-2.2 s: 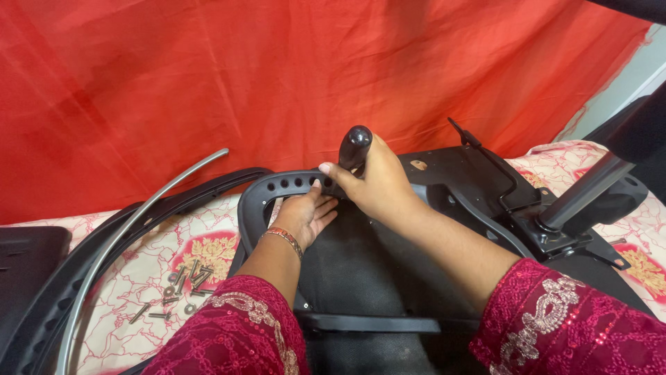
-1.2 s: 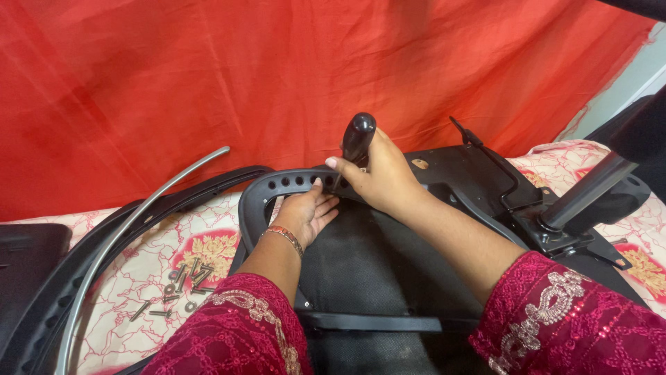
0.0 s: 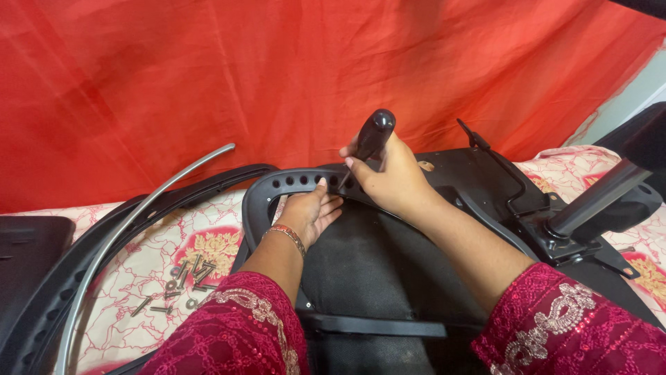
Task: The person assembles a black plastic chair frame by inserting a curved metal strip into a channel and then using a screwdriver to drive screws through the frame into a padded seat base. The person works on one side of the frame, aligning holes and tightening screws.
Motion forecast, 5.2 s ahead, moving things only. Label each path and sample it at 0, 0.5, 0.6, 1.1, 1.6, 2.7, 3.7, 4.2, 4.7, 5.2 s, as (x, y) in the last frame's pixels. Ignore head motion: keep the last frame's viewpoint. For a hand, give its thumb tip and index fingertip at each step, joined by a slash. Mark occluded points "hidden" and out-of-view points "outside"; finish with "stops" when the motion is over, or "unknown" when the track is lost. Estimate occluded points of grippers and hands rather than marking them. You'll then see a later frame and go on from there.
black-handled screwdriver: (367, 143) (370, 155) (365, 155) (371, 149) (371, 148) (394, 150) (446, 212) (449, 222) (460, 221) (414, 192)
black plastic armrest frame with round holes: (362, 191) (362, 191) (362, 191) (363, 192) (364, 192) (364, 189) (378, 204) (378, 204) (378, 204) (353, 194)
left hand: (323, 181)/(333, 187) (323, 181)/(332, 186) (323, 181)/(332, 187) (323, 182)/(331, 188) (323, 181)/(332, 188) (322, 180)/(331, 191) (239, 293)/(235, 284) (254, 313)/(259, 321) (255, 304)/(262, 299) (234, 200)/(224, 204)
right hand: (341, 157)/(351, 138) (342, 167)/(351, 147) (340, 170)/(355, 160) (349, 169)/(360, 156) (348, 168)/(362, 143) (367, 159)/(383, 138) (426, 210)/(445, 200) (429, 224)/(447, 211) (440, 224)/(457, 209) (401, 184)/(410, 184)

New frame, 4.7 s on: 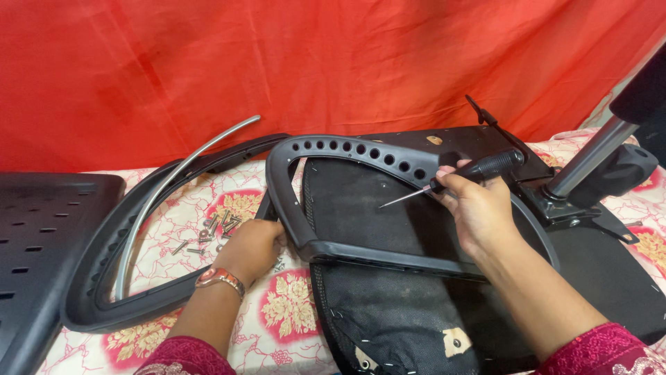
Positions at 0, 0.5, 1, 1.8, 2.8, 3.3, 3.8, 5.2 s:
black-handled screwdriver: (465, 174) (423, 145) (368, 118) (332, 112) (296, 109) (301, 104) stops
black plastic armrest frame with round holes: (390, 160) (367, 152) (352, 146) (359, 151) (362, 150) stops
left hand: (277, 244)/(283, 241) (260, 154)/(250, 159) (269, 151)/(277, 161) (273, 157)/(278, 164) stops
right hand: (445, 176)/(463, 163) (411, 138)/(420, 138) (358, 108)/(362, 115) (311, 118)/(326, 109) (278, 132)/(288, 108) (283, 128)/(296, 109) (283, 124)/(298, 101) (281, 121)/(290, 94)

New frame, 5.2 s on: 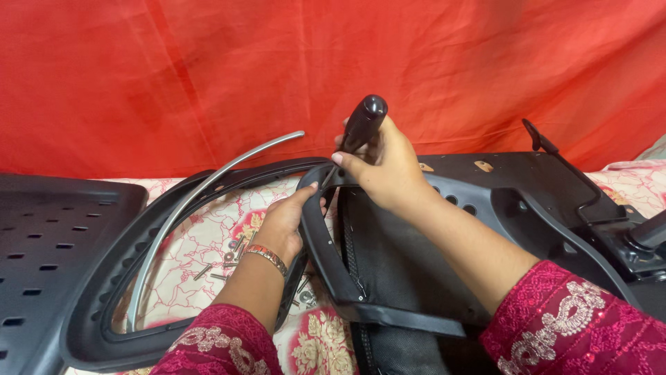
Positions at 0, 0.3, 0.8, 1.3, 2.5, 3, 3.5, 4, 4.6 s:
black-handled screwdriver: (358, 131) (360, 139) (351, 135) (357, 136) (364, 139) (373, 138) (389, 144) (391, 144) (440, 161)
right hand: (337, 155)/(347, 125) (330, 164)/(344, 147) (325, 157)/(343, 140) (329, 158)/(346, 143) (335, 157)/(347, 138) (351, 158)/(362, 131) (366, 157)/(383, 135) (367, 154)/(383, 133) (423, 155)/(435, 152)

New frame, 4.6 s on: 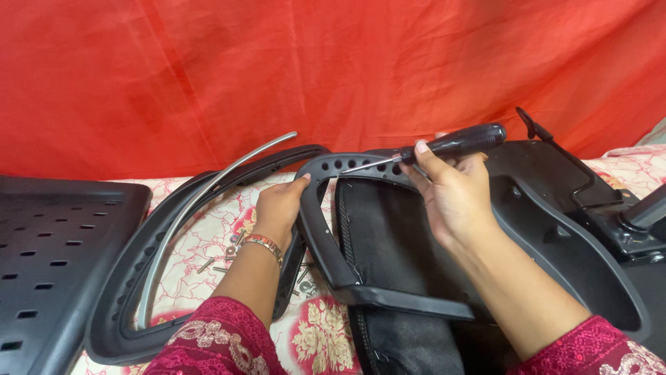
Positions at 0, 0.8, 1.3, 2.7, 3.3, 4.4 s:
black-handled screwdriver: (437, 149) (440, 163) (450, 174) (471, 197) (413, 168) (401, 169)
black plastic armrest frame with round holes: (412, 176) (412, 179) (412, 179) (434, 178) (418, 175) (414, 175)
left hand: (308, 176)/(310, 186) (344, 211)/(332, 172) (314, 211)/(312, 204) (311, 209)/(313, 226) (323, 214)/(314, 209) (322, 211)/(319, 209)
right hand: (420, 144)/(432, 141) (426, 158)/(434, 155) (439, 169)/(449, 166) (472, 186)/(465, 188) (393, 168)/(410, 160) (372, 181)/(399, 164)

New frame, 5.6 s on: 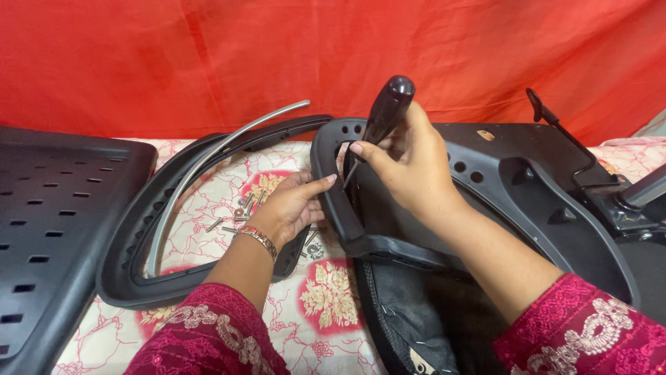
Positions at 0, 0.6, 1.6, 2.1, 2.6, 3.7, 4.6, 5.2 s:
black-handled screwdriver: (380, 123) (388, 116) (395, 122) (399, 122) (396, 124) (401, 122) (409, 124) (440, 126)
right hand: (356, 142)/(377, 114) (367, 137)/(374, 112) (370, 138)/(379, 117) (375, 140)/(384, 118) (366, 139)/(379, 122) (375, 142)/(380, 116) (374, 139)/(391, 118) (413, 132)/(436, 113)

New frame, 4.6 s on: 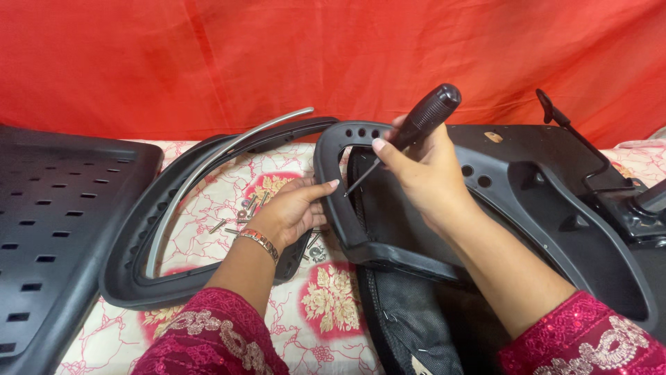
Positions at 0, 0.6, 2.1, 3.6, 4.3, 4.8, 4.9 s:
black-handled screwdriver: (414, 128) (447, 130) (445, 166) (505, 153) (493, 139) (547, 133) (548, 130)
black plastic armrest frame with round holes: (434, 153) (434, 153) (435, 155) (472, 144) (493, 120) (512, 132) (513, 136)
small silver screw: (346, 195) (345, 180) (347, 211) hidden hidden hidden hidden
left hand: (334, 183)/(337, 182) (332, 182)/(334, 184) (316, 235)/(317, 234) (368, 187)/(369, 170) (391, 145)/(392, 147) (387, 138)/(385, 140) (389, 134)/(388, 136)
right hand: (379, 143)/(397, 122) (419, 136)/(443, 117) (425, 164)/(436, 159) (485, 145)/(497, 141) (475, 124)/(491, 122) (519, 121)/(537, 122) (519, 118)/(538, 120)

